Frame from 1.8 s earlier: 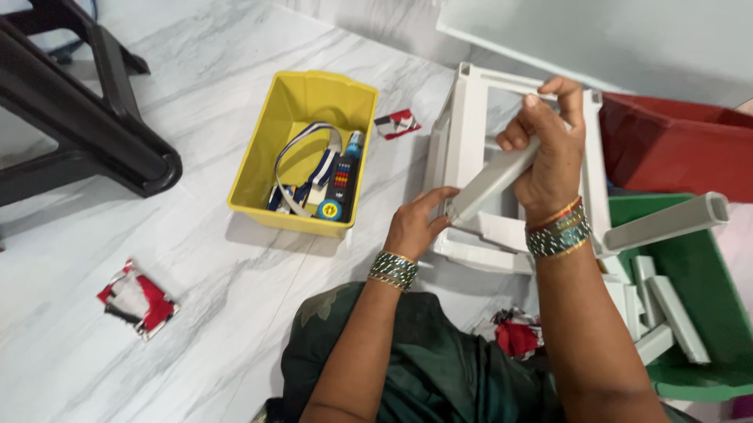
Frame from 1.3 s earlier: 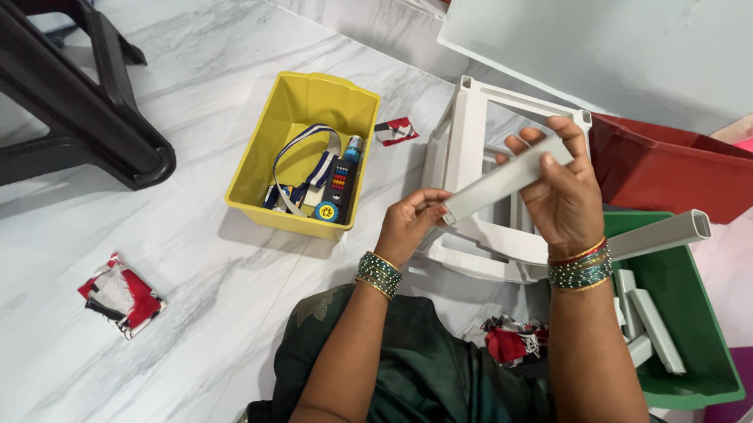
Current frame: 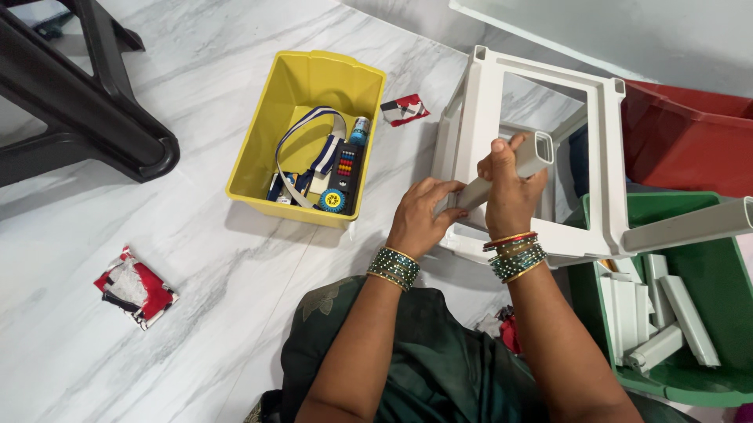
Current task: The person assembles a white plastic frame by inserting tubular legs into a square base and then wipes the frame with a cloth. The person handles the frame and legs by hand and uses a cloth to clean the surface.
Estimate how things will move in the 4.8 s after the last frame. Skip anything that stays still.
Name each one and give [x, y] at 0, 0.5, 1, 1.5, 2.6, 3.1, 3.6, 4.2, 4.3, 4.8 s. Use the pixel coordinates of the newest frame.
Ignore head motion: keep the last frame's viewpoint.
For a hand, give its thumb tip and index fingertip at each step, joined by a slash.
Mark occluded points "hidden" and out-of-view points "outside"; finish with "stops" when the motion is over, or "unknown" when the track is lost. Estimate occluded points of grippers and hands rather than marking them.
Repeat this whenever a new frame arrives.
white tubular leg: [504, 174] [490, 179] [494, 179] [492, 181] [490, 175] [486, 178] [484, 183] [460, 181] [456, 178] [444, 167]
left hand: [464, 213]/[461, 186] [462, 213]/[459, 185] [455, 207]/[460, 183] [459, 215]/[457, 190] [455, 213]/[458, 186] [448, 214]/[450, 192] [452, 224]/[449, 192] [453, 234]/[449, 207] [454, 233]/[449, 205] [449, 231]/[442, 213]
right hand: [494, 140]/[504, 151] [472, 149]/[485, 163] [469, 147]/[481, 163] [479, 131]/[516, 115] [469, 152]/[487, 147] [455, 166]/[465, 175] [492, 230]/[530, 200] [612, 287]/[640, 264] [608, 288]/[637, 266] [622, 298]/[639, 275]

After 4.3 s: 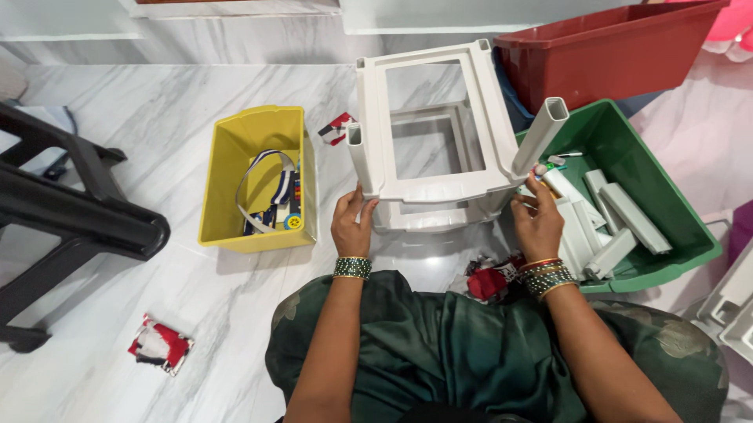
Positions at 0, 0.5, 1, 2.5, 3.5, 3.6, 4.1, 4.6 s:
white plastic rack frame: [435, 132] [435, 132] [428, 132] [401, 125] [400, 118] [396, 119] [391, 109] [401, 128]
white tubular leg: [361, 159] [363, 156] [351, 160] [356, 166] [473, 144] [472, 144] [471, 140] [520, 125]
white tubular leg: [609, 254] [609, 254] [609, 254] [503, 160] [477, 181] [484, 173] [453, 199] [500, 193]
left hand: [375, 202]/[361, 180] [378, 203]/[369, 191] [392, 253]/[381, 252] [374, 203]/[357, 190] [346, 169]/[347, 167] [325, 163]/[321, 159] [297, 121]/[289, 111] [330, 163]/[315, 152]
right hand: [516, 203]/[530, 176] [537, 208]/[544, 184] [586, 234]/[597, 222] [499, 143]/[496, 132] [459, 156]/[480, 126] [464, 157]/[487, 130] [433, 195]/[452, 160] [480, 185]/[493, 158]

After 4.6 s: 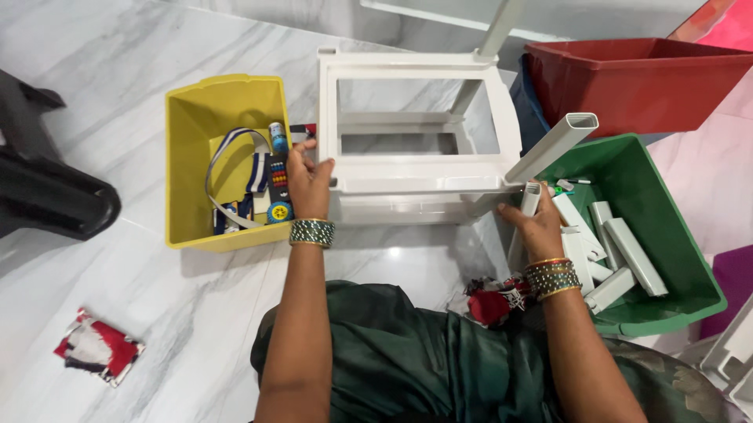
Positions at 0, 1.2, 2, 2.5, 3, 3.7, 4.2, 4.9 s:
white plastic rack frame: [418, 132] [446, 207] [434, 207] [434, 207] [435, 206] [434, 204] [433, 200] [438, 204]
white tubular leg: [551, 148] [595, 137] stops
white tubular leg: [524, 223] [520, 224] [356, 163] [343, 159] [341, 159] [328, 164] [319, 163] [320, 166]
left hand: [332, 163]/[314, 147] [404, 278]/[400, 284] [313, 184]/[336, 180] [328, 197]/[336, 182] [327, 199]/[334, 185] stops
right hand: [500, 209]/[516, 180] [579, 185]/[560, 170] [357, 135]/[376, 117] [330, 151]/[357, 120] [322, 157]/[350, 124] [305, 169]/[334, 131] [300, 175]/[320, 138] [303, 174]/[324, 137]

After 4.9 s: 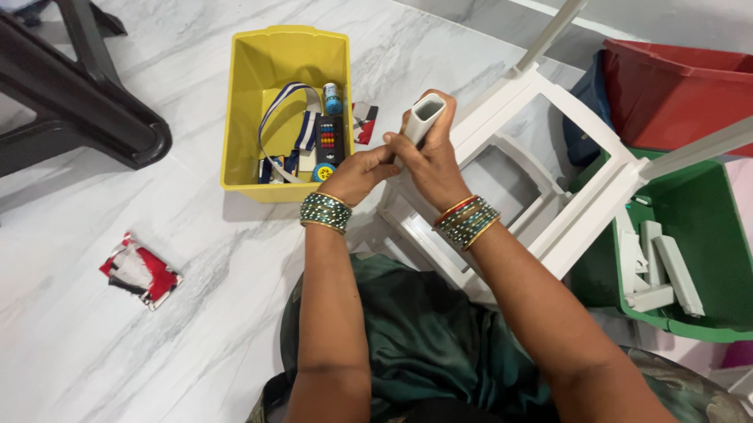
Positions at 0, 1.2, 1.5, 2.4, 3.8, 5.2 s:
white plastic rack frame: [515, 190] [522, 196] [528, 192] [521, 206] [514, 178] [536, 179]
white tubular leg: [700, 147] [700, 147] [700, 147] [730, 162] [749, 86] outside
white tubular leg: [414, 129] [409, 144] [406, 136] [409, 144] [411, 169] [454, 214]
left hand: [395, 171]/[404, 153] [431, 166]/[427, 151] [431, 161]/[429, 153] [403, 185]/[394, 162] [376, 148]/[414, 168] [424, 196]/[440, 203]
right hand: [391, 136]/[421, 100] [412, 81]/[403, 77] [405, 81]/[400, 76] [498, 321]/[505, 276] [537, 270]/[531, 239] [596, 269]/[610, 258]

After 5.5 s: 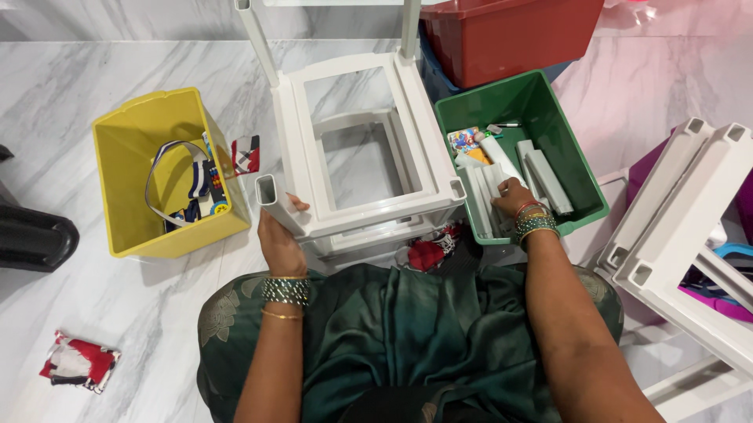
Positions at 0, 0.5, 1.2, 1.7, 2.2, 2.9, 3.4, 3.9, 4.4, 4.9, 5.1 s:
white plastic rack frame: [365, 150] [368, 150] [366, 147] [361, 142] [359, 141] [359, 139] [355, 142] [356, 143] [356, 141] [354, 134] [352, 137]
white tubular leg: [281, 206] [270, 193] stops
white tubular leg: [500, 188] [508, 170] [530, 141] [494, 144] [473, 149] [463, 149] stops
left hand: [269, 205]/[288, 201] [364, 257]/[371, 255] [468, 206]/[446, 153] [455, 203]/[435, 154] [451, 201]/[434, 154] [458, 195]/[445, 165] [456, 196]/[445, 164] [456, 196]/[443, 171] stops
right hand: [489, 201]/[502, 186] [499, 180]/[507, 165] [538, 147]/[532, 123] [489, 158]/[497, 122] [469, 170]/[475, 130] [462, 174]/[463, 140] [458, 165]/[468, 113] [432, 120]/[454, 109] [440, 122]/[461, 116] [441, 124]/[464, 115] [440, 124]/[455, 113]

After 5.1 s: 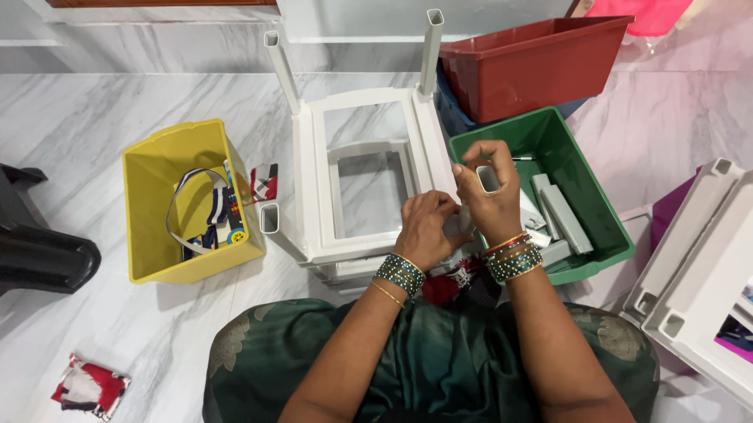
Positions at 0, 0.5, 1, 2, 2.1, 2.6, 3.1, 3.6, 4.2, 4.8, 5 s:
white tubular leg: [282, 233] [282, 233] [282, 233] [282, 233] [282, 233] [276, 210] [278, 213] [273, 216] [264, 214] stops
white tubular leg: [478, 196] [483, 206] [485, 207] [485, 205] [486, 208] [475, 191] [473, 193] [469, 205] [466, 194] [466, 194] [458, 195]
left hand: [471, 241]/[459, 214] [472, 239]/[460, 212] [475, 236]/[461, 212] [469, 236]/[457, 214] [468, 236]/[456, 214] [459, 223]/[450, 200] [453, 217]/[448, 199] [439, 251]/[437, 206] [405, 267]/[403, 249] [240, 188]/[285, 184] [250, 185]/[286, 187]
right hand: [457, 171]/[472, 162] [459, 174]/[479, 166] [463, 172]/[474, 180] [461, 182]/[469, 188] [461, 181]/[469, 187] [451, 165]/[458, 172] [448, 166]/[455, 178] [449, 206]/[471, 188] [451, 252]/[458, 236] [496, 165]/[453, 161] [477, 166]/[450, 175]

